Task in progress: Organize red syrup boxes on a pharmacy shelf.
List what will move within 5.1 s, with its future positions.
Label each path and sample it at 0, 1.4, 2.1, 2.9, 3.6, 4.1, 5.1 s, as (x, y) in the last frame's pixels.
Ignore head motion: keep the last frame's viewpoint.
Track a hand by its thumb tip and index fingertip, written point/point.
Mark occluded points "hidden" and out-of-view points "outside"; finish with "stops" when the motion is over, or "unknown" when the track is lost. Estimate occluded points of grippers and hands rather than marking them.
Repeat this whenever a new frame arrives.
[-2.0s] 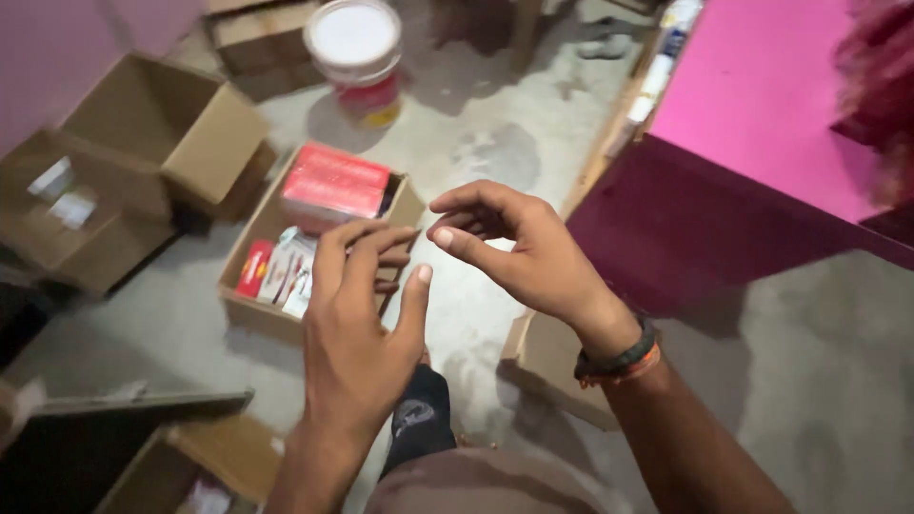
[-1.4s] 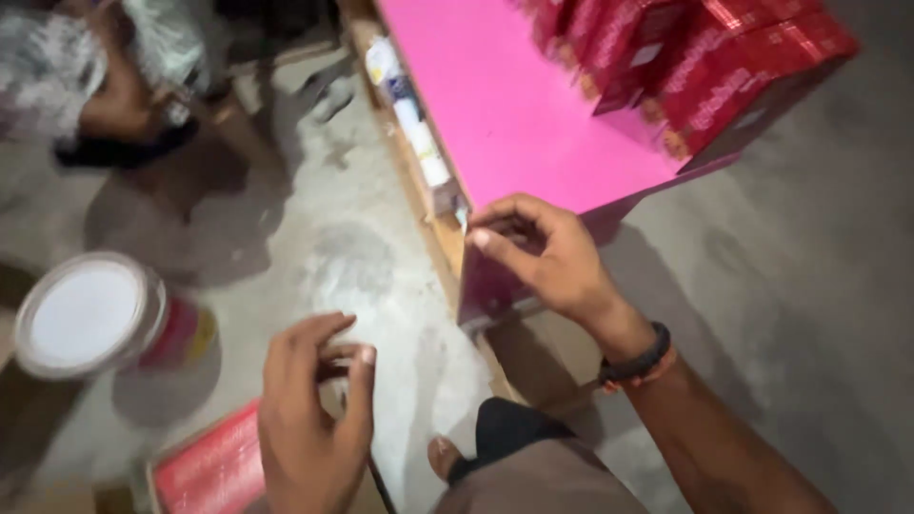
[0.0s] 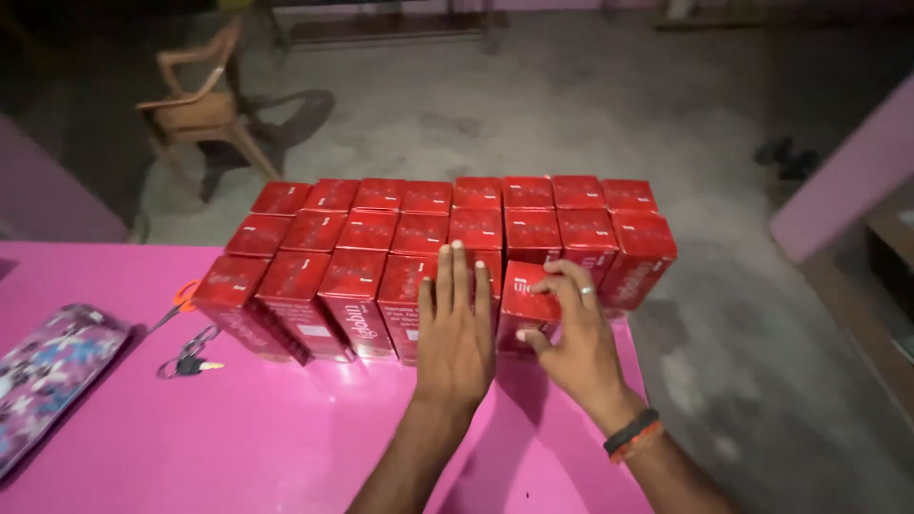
red Iglobin syrup box: (526, 304) outside outside outside outside hidden hidden
red Iglobin syrup box: (474, 297) outside outside outside outside hidden hidden
left hand: (486, 313)/(475, 260) outside/(846, 465) outside outside outside unknown
right hand: (526, 333)/(541, 286) outside outside outside unknown

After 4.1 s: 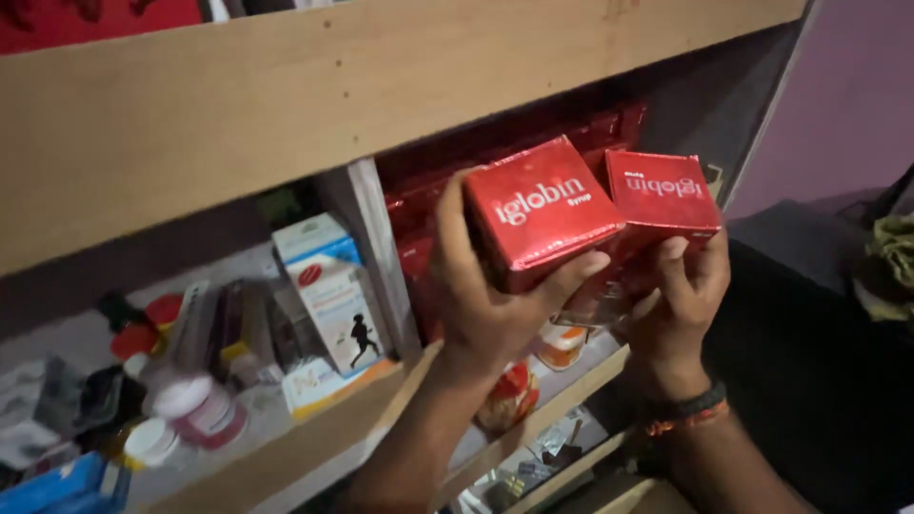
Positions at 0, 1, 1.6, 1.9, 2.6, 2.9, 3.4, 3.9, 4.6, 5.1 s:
red Iglobin syrup box: (650, 228) (545, 207) (538, 218) (537, 218) (550, 194) hidden hidden hidden hidden hidden
red Iglobin syrup box: (540, 228) (501, 221) (499, 235) (498, 233) (516, 206) hidden hidden hidden hidden hidden
left hand: (601, 264)/(469, 178) (531, 233)/(503, 190) (504, 255)/(492, 190) (500, 249)/(488, 195) (592, 373)/(585, 337) (750, 498)/(754, 460) unknown
right hand: (684, 241)/(680, 200) (570, 200)/(559, 179) (533, 246)/(565, 235) (534, 253)/(554, 234) (628, 380)/(612, 380) outside/(775, 505) outside unknown

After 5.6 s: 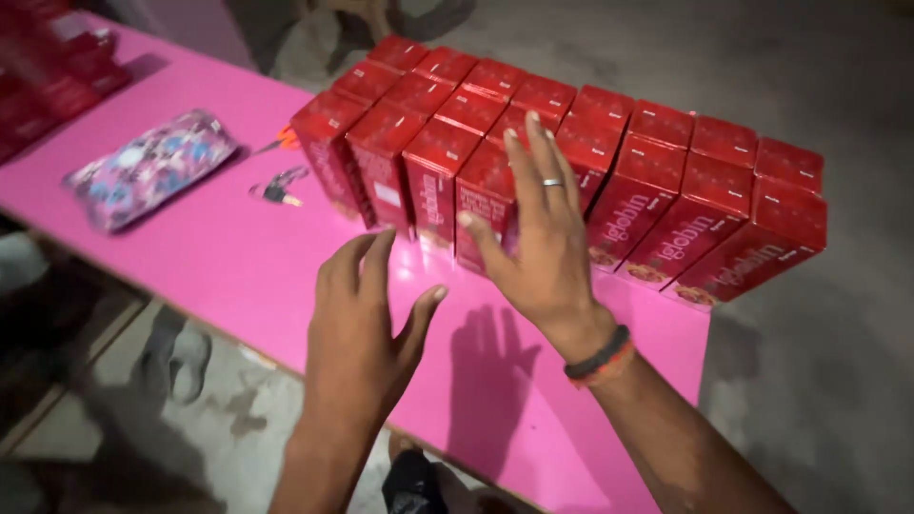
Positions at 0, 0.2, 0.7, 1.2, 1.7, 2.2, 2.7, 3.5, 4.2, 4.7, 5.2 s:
red Iglobin syrup box: (487, 200) (476, 298) (460, 369) (451, 460) outside outside outside outside outside hidden hidden
red Iglobin syrup box: (437, 178) (437, 178) (388, 365) (357, 468) outside outside outside outside outside hidden hidden
left hand: (439, 293)/(385, 230) (457, 324)/(402, 248) (413, 405)/(405, 344) (374, 498)/(369, 424) outside/(461, 435) outside outside outside outside unknown
right hand: (471, 214)/(512, 136) (462, 326)/(459, 262) (437, 401)/(436, 342) (462, 502)/(462, 430) outside outside unknown

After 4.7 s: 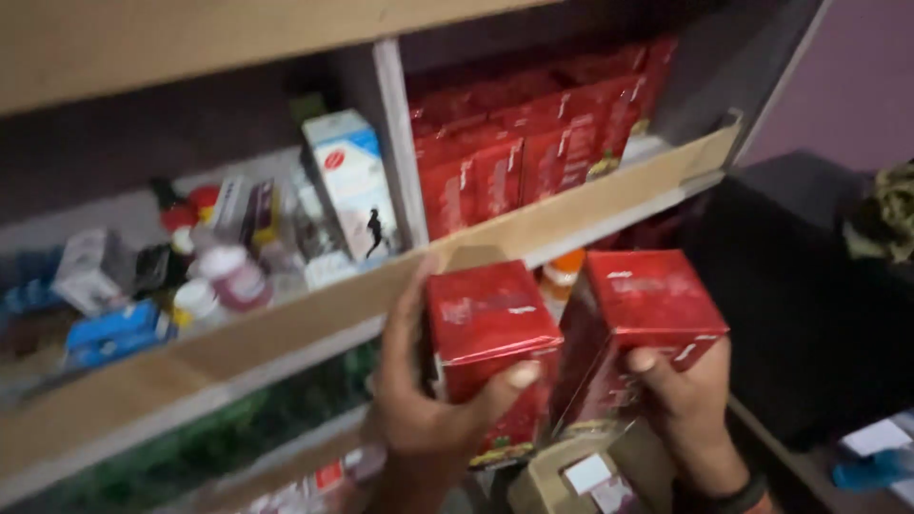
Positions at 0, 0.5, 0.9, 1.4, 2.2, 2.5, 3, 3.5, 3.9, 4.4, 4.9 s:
red Iglobin syrup box: (633, 336) (638, 110) (623, 85) (557, 104) (551, 90) (548, 83) (548, 83) (548, 83) (548, 83) hidden hidden
red Iglobin syrup box: (490, 350) (442, 177) (463, 157) (493, 102) (651, 68) (598, 58) (581, 53) (578, 76) (572, 67) hidden hidden
left hand: (521, 371)/(432, 264) (361, 168)/(345, 141) (369, 147)/(403, 151) (418, 97)/(454, 116) (624, 65)/outside (547, 109)/(535, 79) (546, 108)/(536, 85) (536, 117)/(529, 86) (539, 141)/(547, 92) (608, 277)/(617, 251) outside
right hand: (635, 355)/(643, 286) (648, 113)/(653, 94) (648, 74)/(639, 64) (584, 74)/(572, 66) (646, 149)/(657, 125) (595, 126)/(614, 83) (581, 129)/(592, 95) (571, 145)/(586, 118) (572, 193)/(589, 161) (675, 308)/(667, 302) outside

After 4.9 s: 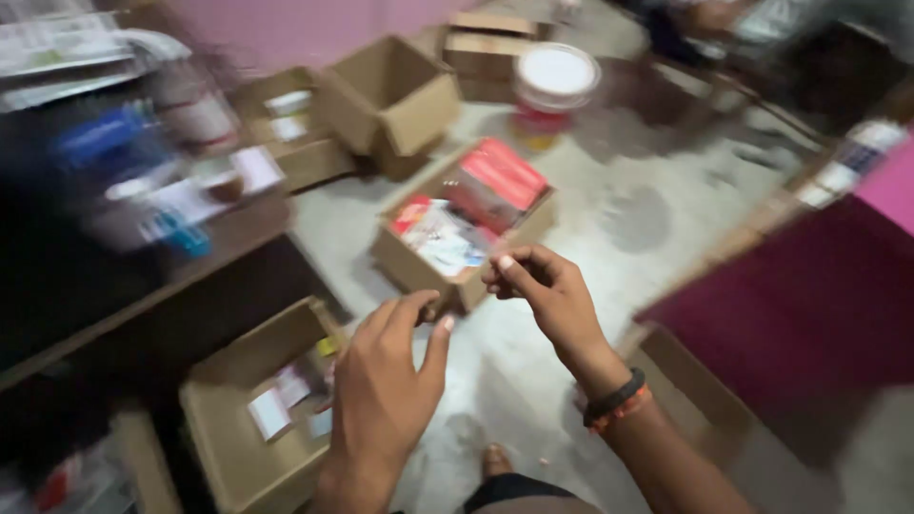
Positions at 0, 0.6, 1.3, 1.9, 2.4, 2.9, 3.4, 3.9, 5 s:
left hand: (444, 323)/(428, 297) (740, 269)/(733, 248) (882, 153)/(881, 143) outside outside outside outside outside outside
right hand: (507, 263)/(493, 264) (846, 257)/(819, 255) outside outside outside outside outside outside outside

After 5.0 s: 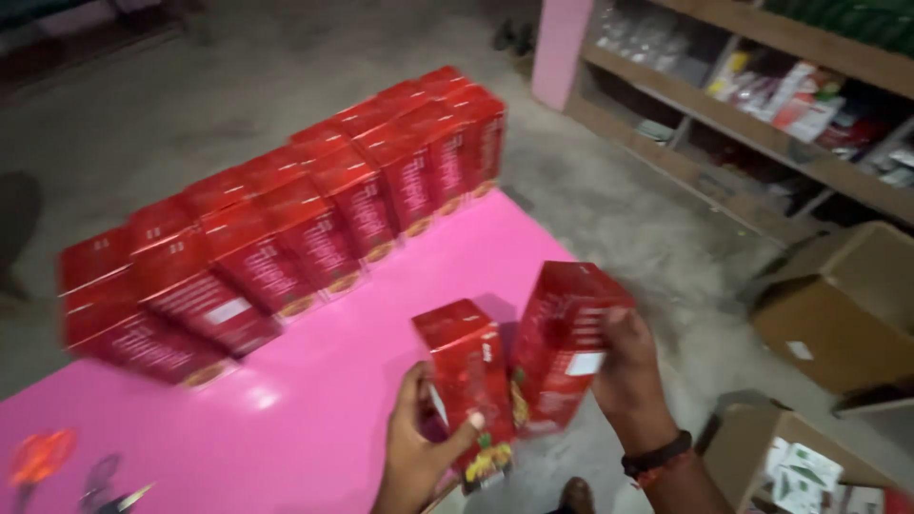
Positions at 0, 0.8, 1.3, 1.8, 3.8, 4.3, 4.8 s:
red Iglobin syrup box: (567, 346) (798, 319) (808, 119) outside outside outside outside
red Iglobin syrup box: (466, 388) (739, 284) (745, 112) (854, 60) hidden hidden outside
left hand: (476, 417)/(438, 360) (723, 277)/(720, 275) (735, 115)/(740, 129) (843, 68)/(840, 78) unknown
right hand: (594, 318)/(603, 282) (866, 283)/(837, 291) (798, 133)/(835, 121) (893, 89)/outside outside outside outside

